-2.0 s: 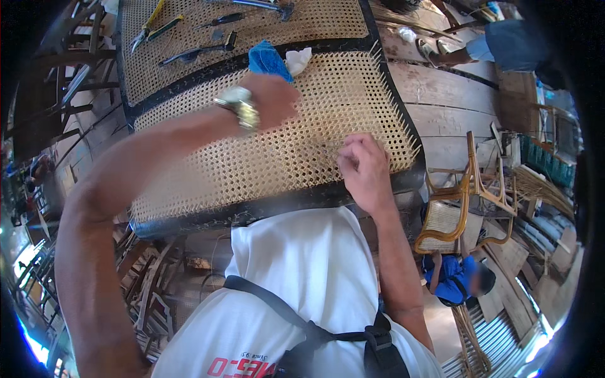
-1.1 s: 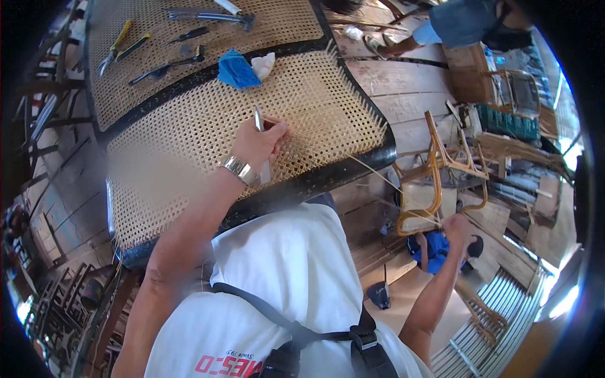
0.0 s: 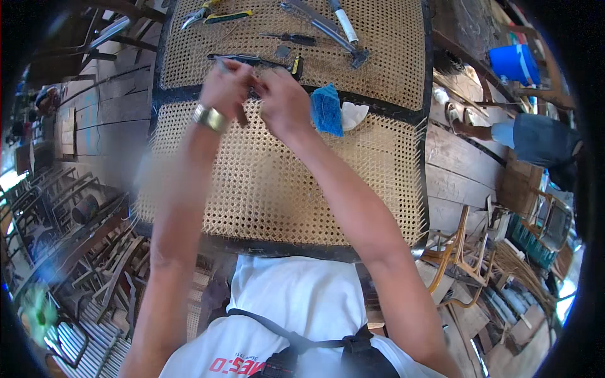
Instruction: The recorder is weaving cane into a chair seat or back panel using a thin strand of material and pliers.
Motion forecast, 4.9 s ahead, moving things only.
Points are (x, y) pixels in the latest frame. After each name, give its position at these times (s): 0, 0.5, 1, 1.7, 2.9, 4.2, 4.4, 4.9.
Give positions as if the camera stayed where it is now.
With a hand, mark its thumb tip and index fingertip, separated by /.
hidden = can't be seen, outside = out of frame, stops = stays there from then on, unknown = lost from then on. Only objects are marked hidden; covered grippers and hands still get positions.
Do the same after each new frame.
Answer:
blue sponge: (326, 110) (321, 98) (364, 84) stops
flat pointed metal tool: (233, 93) (227, 100) (225, 100) (227, 97) hidden (328, 204) (320, 202) (331, 195)
thin cane strand: (256, 85) (259, 97) (259, 92) (254, 90) (384, 262) (364, 214) (354, 220) (361, 215)
left hand: (250, 66)/(246, 69) (247, 77)/(245, 82) (243, 70)/(244, 74) (239, 69)/(239, 72) (346, 273)/(361, 270) (341, 209)/(330, 211) stops
right hand: (264, 87)/(263, 87) (320, 112)/(321, 87) (321, 143)/(325, 129) (325, 175)/(327, 174) (414, 228)/(416, 219) (380, 214)/(378, 212) (361, 210)/(363, 207) (373, 214)/(375, 212)

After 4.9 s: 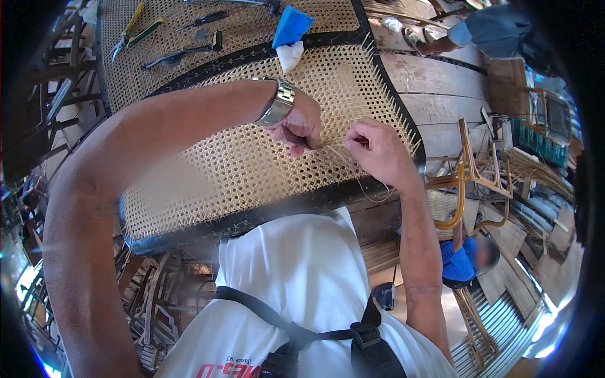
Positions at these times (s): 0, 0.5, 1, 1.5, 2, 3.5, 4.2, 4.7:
flat pointed metal tool: (298, 140) (292, 147) (284, 151) (275, 155) (293, 144) (272, 143) (273, 136) hidden
thin cane strand: (338, 148) (333, 147) (328, 145) (332, 148) (331, 146) (325, 144) (308, 140) (333, 144)
left hand: (312, 149)/(303, 152) (314, 152)/(305, 158) (308, 133)/(283, 125) (296, 142)/(285, 149) (306, 149)/(300, 149) (293, 136)/(281, 143) (303, 140)/(284, 145) (205, 71)/(185, 71)
right hand: (352, 143)/(354, 141) (340, 143)/(344, 141) (325, 116)/(321, 115) (335, 135)/(342, 135) (332, 135)/(344, 138) (332, 134)/(337, 137) (316, 139)/(324, 136) (339, 138)/(341, 134)

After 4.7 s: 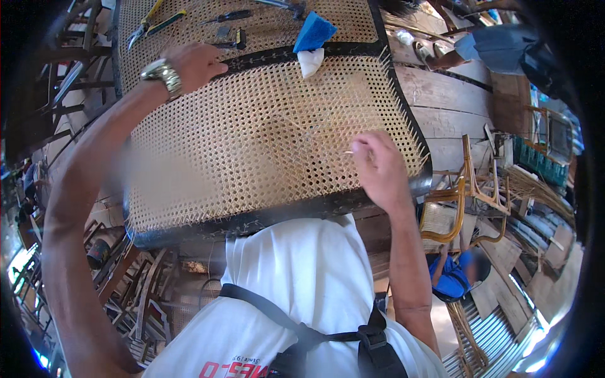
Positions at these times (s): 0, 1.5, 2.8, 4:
white wax lump: (310, 62) (310, 62) (310, 62) (316, 124)
flat pointed metal tool: hidden (311, 120) hidden (166, 33)
thin cane strand: (349, 152) (361, 164) hidden (215, 51)
left hand: (227, 67)/(206, 65) (308, 125)/(292, 122) (268, 101)/(243, 95) (177, 32)/(166, 20)
right hand: (354, 146)/(356, 143) (380, 169)/(400, 184) (349, 164)/(351, 161) (316, 133)/(322, 122)

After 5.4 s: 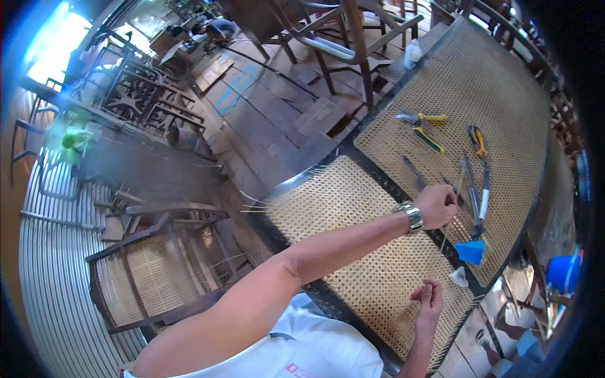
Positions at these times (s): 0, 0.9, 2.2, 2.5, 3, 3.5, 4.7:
flat pointed metal tool: hidden hidden (392, 295) (398, 292) (407, 287) hidden hidden
thin cane strand: (448, 225) (409, 322) (407, 312) (405, 316) (408, 308) (405, 309) (409, 313)
left hand: (452, 203)/(449, 203) (378, 356)/(381, 348) (402, 304)/(392, 300) (408, 305)/(397, 292) (414, 285)/(404, 278) (400, 288)/(403, 284) (431, 238)/(422, 220)
right hand: (428, 283)/(424, 281) (422, 312)/(422, 312) (413, 315)/(413, 315) (425, 307)/(427, 305) (417, 303)/(416, 306) (413, 305)/(415, 308) (419, 309)/(417, 317)

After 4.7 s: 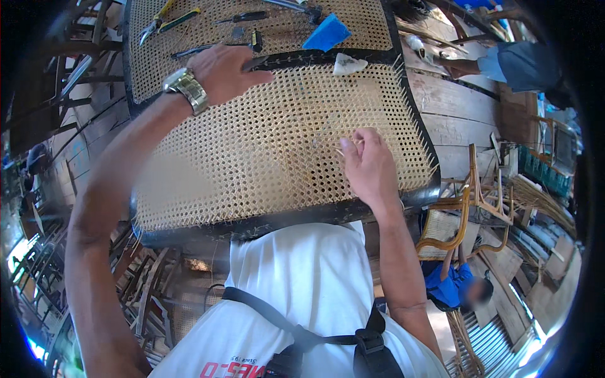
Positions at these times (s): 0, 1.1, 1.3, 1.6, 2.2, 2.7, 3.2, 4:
thin cane strand: (340, 152) (375, 182) (379, 186) (385, 183) (377, 151) (387, 169) (392, 176) (396, 199)
left hand: (267, 74)/(237, 74) (297, 155)/(287, 120) (348, 216)/(355, 172) (352, 205)/(358, 164) (347, 198)/(346, 161) (348, 201)/(350, 170) (349, 216)/(353, 178) (244, 143)/(245, 141)
right hand: (343, 140)/(354, 147) (426, 187)/(429, 194) (404, 187)/(390, 177) (388, 197)/(382, 199) (434, 266)/(436, 269) (410, 182)/(411, 172) (430, 249)/(431, 252) (302, 135)/(312, 125)

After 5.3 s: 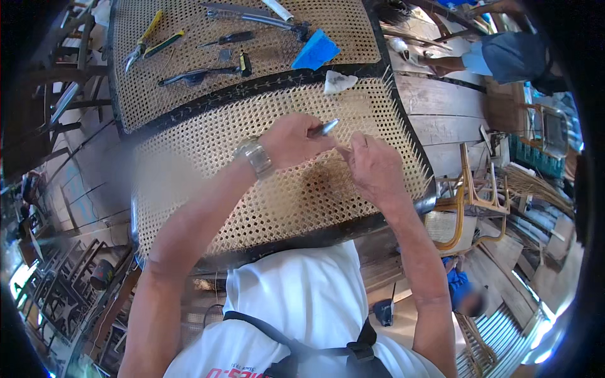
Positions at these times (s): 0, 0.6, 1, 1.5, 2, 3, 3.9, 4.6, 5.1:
flat pointed metal tool: (322, 129) (318, 127) (305, 138) (300, 159) (299, 158) (297, 154) hidden (288, 149) hidden
thin cane strand: (337, 146) (327, 140) (318, 156) (325, 160) (322, 160) (313, 157) hidden (300, 150) (308, 151)
left hand: (333, 148)/(312, 145) (321, 135)/(310, 133) (317, 156)/(290, 152) (294, 158)/(282, 159) (294, 163)/(285, 161) (287, 156)/(275, 152) (269, 123)/(246, 126) (284, 145)/(272, 144) (281, 157)/(277, 155)
right hand: (346, 149)/(358, 145) (330, 134)/(338, 111) (321, 147)/(325, 148) (340, 154)/(344, 158) (335, 153)/(341, 155) (317, 147)/(327, 149) (316, 156)/(322, 151) (311, 145)/(322, 147) (315, 145)/(324, 147)

